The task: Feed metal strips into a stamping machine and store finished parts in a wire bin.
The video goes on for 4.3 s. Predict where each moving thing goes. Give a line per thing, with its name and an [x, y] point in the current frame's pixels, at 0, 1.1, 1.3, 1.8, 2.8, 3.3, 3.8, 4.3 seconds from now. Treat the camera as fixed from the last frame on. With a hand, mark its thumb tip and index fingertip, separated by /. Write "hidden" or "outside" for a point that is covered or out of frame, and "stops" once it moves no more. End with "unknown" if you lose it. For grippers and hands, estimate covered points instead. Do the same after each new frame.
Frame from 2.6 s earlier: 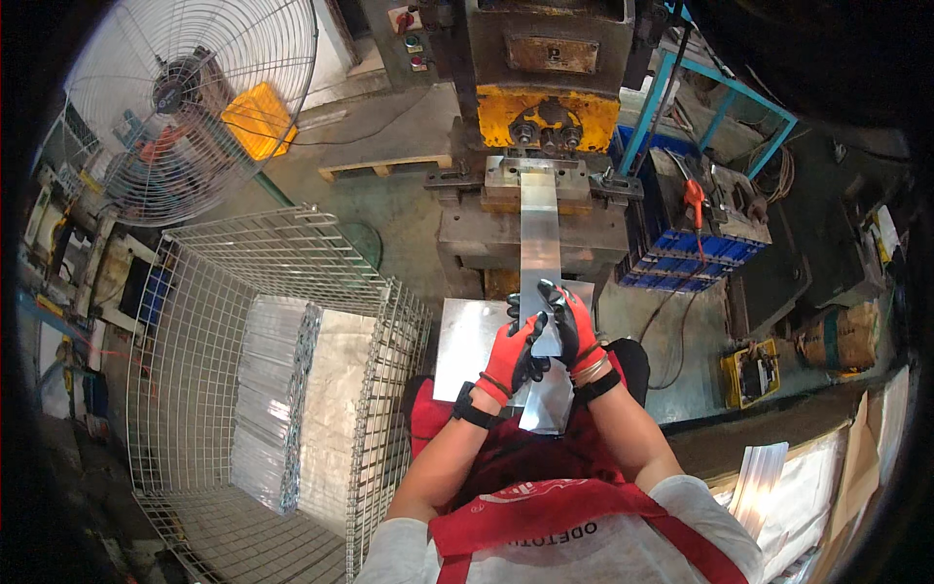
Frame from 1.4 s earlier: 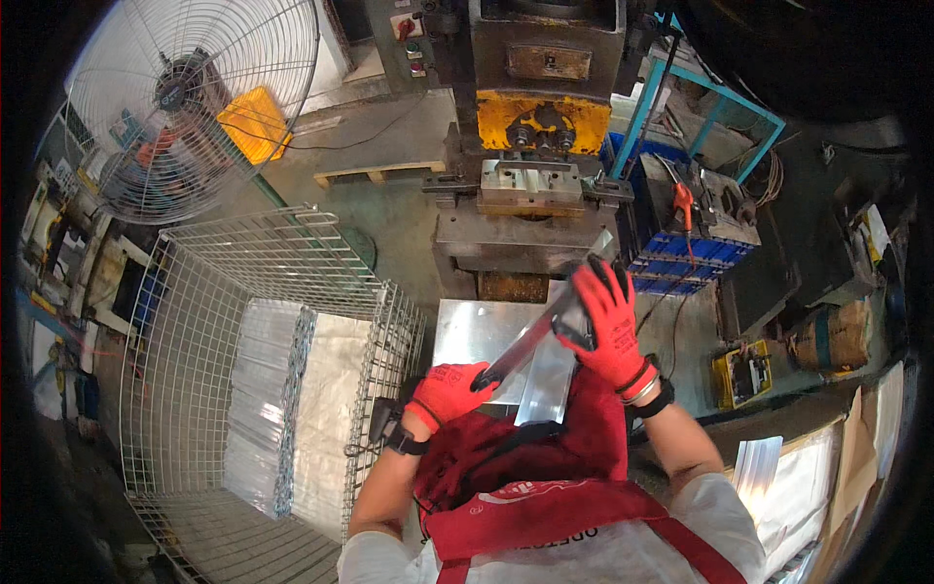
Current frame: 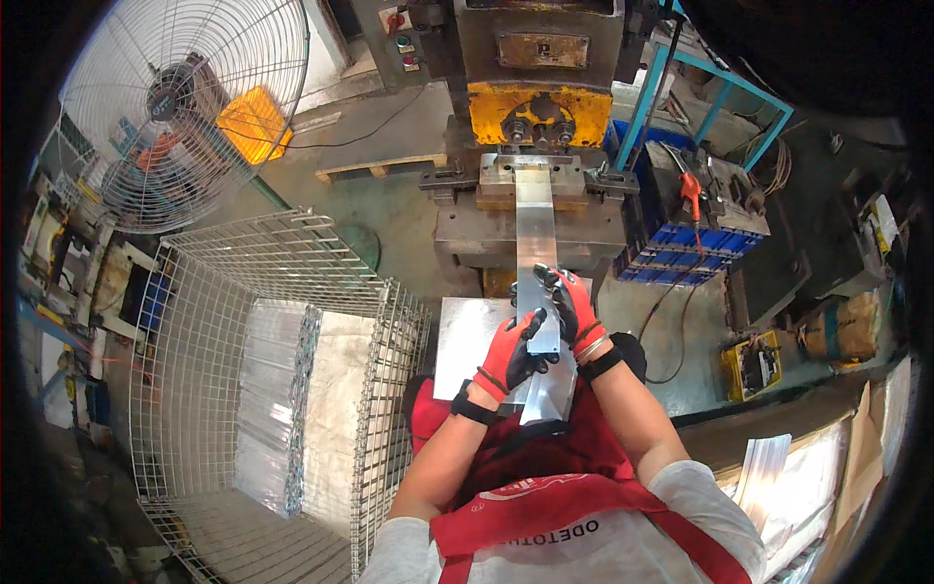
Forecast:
long shiny metal strip: [536, 251] [536, 261] [537, 277] [471, 356] [466, 345] stops
long shiny metal strip: hidden hidden hidden [554, 353] [556, 349] [549, 347] [537, 276] [537, 258]
left hand: [536, 312]/[548, 322] [534, 319]/[550, 329] [540, 349]/[547, 356] [459, 395]/[453, 396] [544, 397]/[530, 380] [529, 418]/[543, 407] [532, 394]/[526, 339] [525, 323]/[534, 328]
right hand: [549, 275]/[536, 269] [547, 283]/[536, 277] [546, 317]/[539, 305] [575, 356]/[556, 353] [615, 360]/[598, 354] [575, 352]/[536, 338] [549, 265]/[554, 276] [554, 273]/[545, 262]

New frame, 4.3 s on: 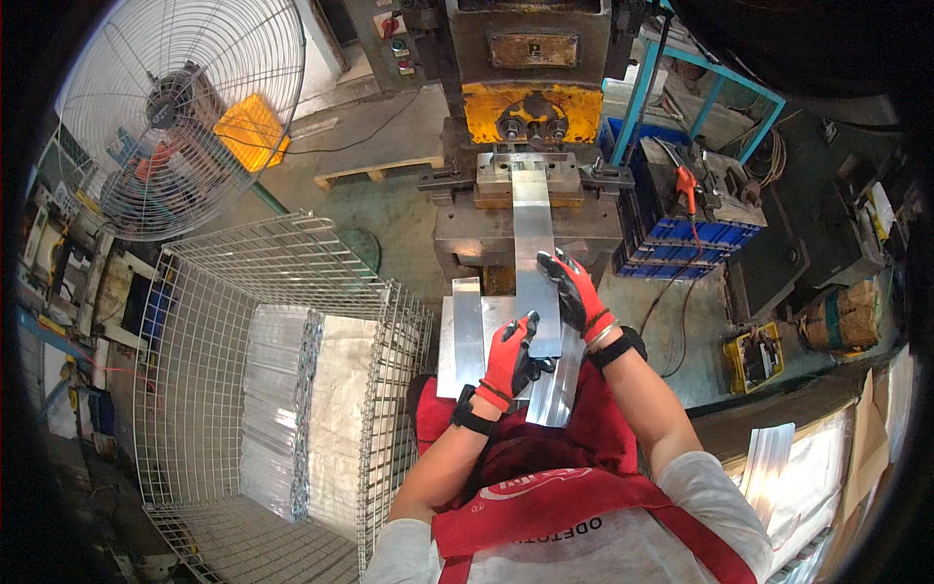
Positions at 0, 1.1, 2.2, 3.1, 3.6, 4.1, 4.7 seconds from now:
long shiny metal strip: [534, 254] [533, 253] [526, 358] [532, 250] [531, 250] [533, 252] [540, 263]
left hand: [525, 319]/[534, 323] [526, 308]/[536, 310] [480, 372]/[482, 331] [534, 314]/[550, 316] [531, 311]/[544, 317] [530, 309]/[547, 313] [543, 333]/[556, 339]
right hand: [552, 269]/[542, 259] [544, 279]/[531, 282] [568, 366]/[562, 348] [546, 276]/[532, 262] [544, 271]/[530, 271] [542, 272]/[530, 270] [556, 280]/[544, 266]

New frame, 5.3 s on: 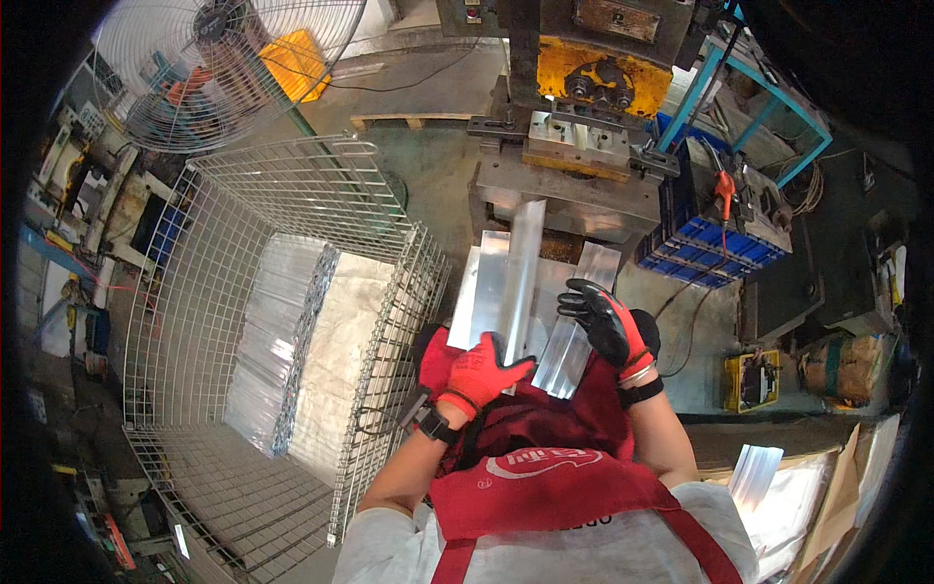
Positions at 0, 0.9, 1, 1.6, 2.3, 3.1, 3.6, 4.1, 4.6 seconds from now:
long shiny metal strip: [520, 285] [491, 296] stops
long shiny metal strip: [575, 321] [578, 304] [577, 310] [586, 243] [571, 217] [570, 218] [570, 218] [575, 216] [582, 315]
left hand: [530, 368]/[490, 347] [562, 372]/[548, 343] [553, 363]/[541, 337] [557, 333]/[566, 314] [557, 268]/[570, 278] [558, 267]/[571, 276] [558, 267]/[572, 274] [550, 284]/[574, 278] [496, 332]/[496, 286]
right hand: [599, 292]/[575, 285] [635, 318]/[611, 310] [633, 317]/[611, 308] [588, 246]/[580, 249] [575, 233]/[566, 233] [577, 228]/[565, 227] [576, 228]/[564, 230] [610, 259]/[643, 214] [587, 338]/[576, 305]

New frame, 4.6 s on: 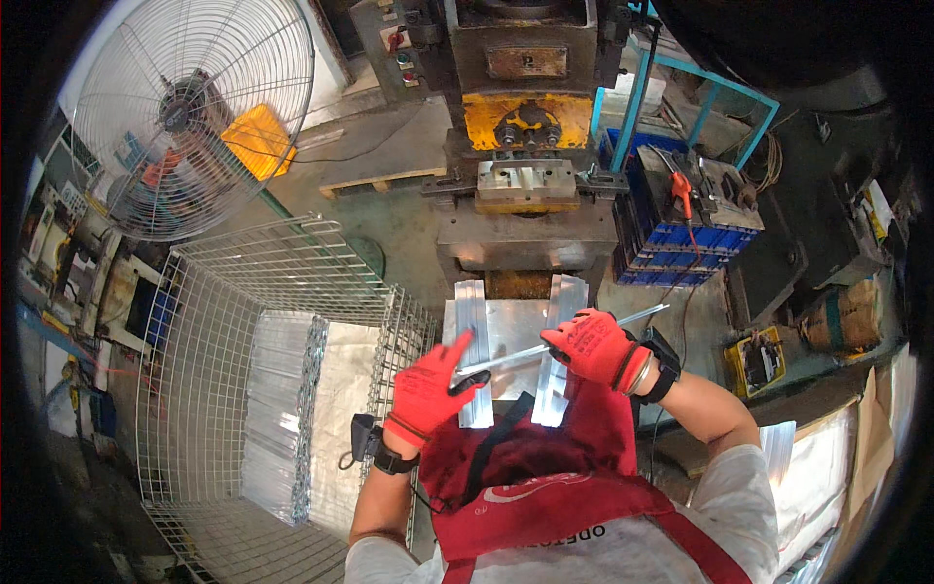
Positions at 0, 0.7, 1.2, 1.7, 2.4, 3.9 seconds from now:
long shiny metal strip: [555, 346] [530, 261] [529, 254] [529, 255] [528, 259] [469, 341]
left hand: [474, 378]/[466, 336] [539, 354]/[540, 323] [533, 311]/[545, 318] [532, 312]/[543, 314] [533, 313]/[545, 314] [567, 391]/[546, 380]
right hand: [565, 366]/[549, 337] [534, 241]/[525, 242] [542, 268]/[533, 266] [540, 261]/[536, 273] [543, 263]/[535, 263] [618, 343]/[606, 338]

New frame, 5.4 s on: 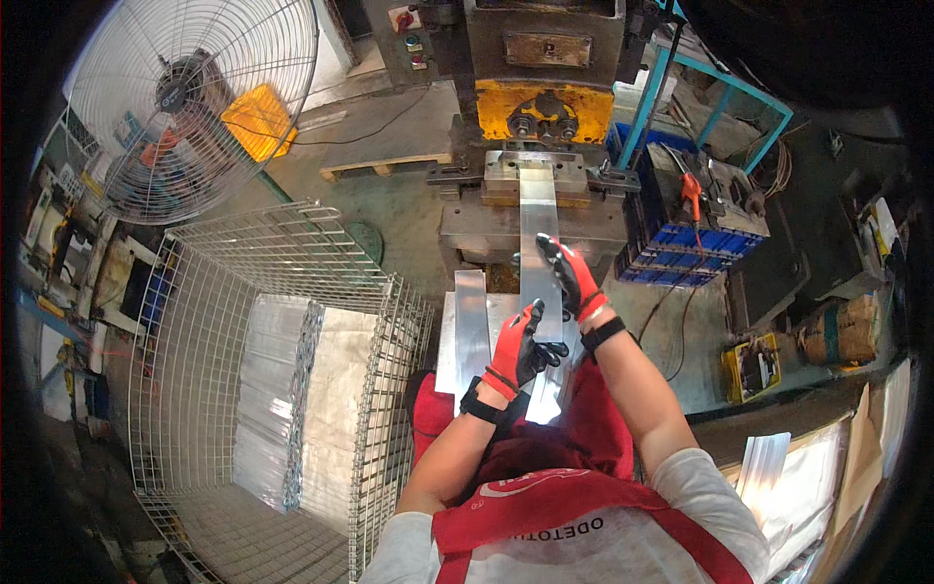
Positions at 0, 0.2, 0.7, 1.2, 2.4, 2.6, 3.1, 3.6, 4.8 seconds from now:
long shiny metal strip: [539, 248] [539, 249] [541, 250] [539, 251] [563, 311] [551, 274] [536, 250] [539, 250] [551, 268]
left hand: [531, 303]/[546, 311] [531, 303]/[546, 310] [533, 303]/[546, 307] [533, 303]/[546, 309] [494, 350]/[482, 326] [537, 356]/[555, 350] [537, 310]/[549, 317] [544, 308]/[550, 315] [551, 354]/[557, 331]
right hand: [551, 246]/[537, 241] [546, 256]/[536, 261] [548, 253]/[542, 267] [547, 258]/[537, 261] [562, 309]/[565, 294] [553, 255]/[557, 262] [541, 229]/[535, 233] [547, 246]/[536, 246] [560, 267]/[549, 258]

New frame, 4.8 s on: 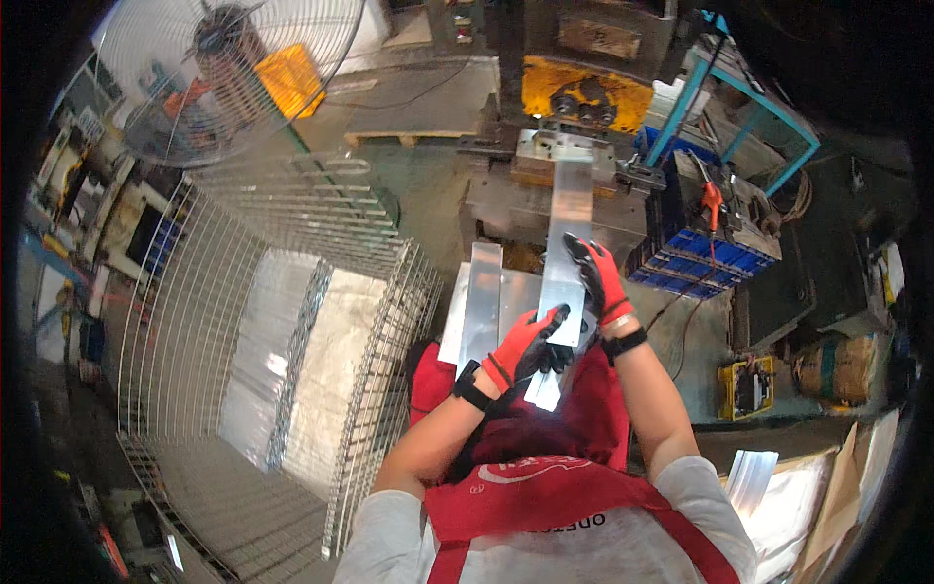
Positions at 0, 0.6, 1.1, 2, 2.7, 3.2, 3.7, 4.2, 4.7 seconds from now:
long shiny metal strip: [566, 251] [506, 300] [477, 320] stops
orange air blow gun: [712, 197] [712, 197] [712, 197] [714, 201] [639, 307] [583, 272] [579, 205] [594, 208] [578, 227]
left hand: [559, 334]/[566, 313] [514, 376]/[478, 367] [492, 373]/[451, 354] [519, 371]/[505, 355] [648, 399]/[653, 370] [564, 390]/[565, 379] [506, 383]/[515, 377] [499, 390]/[507, 381] [500, 390]/[507, 382]
right hand: [577, 250]/[566, 241] [571, 323]/[546, 317] [614, 328]/[587, 321] [709, 211]/[727, 207] [623, 354]/[647, 296] [579, 294]/[591, 263] [573, 225]/[592, 205] [589, 225]/[606, 207] [575, 250]/[591, 226]

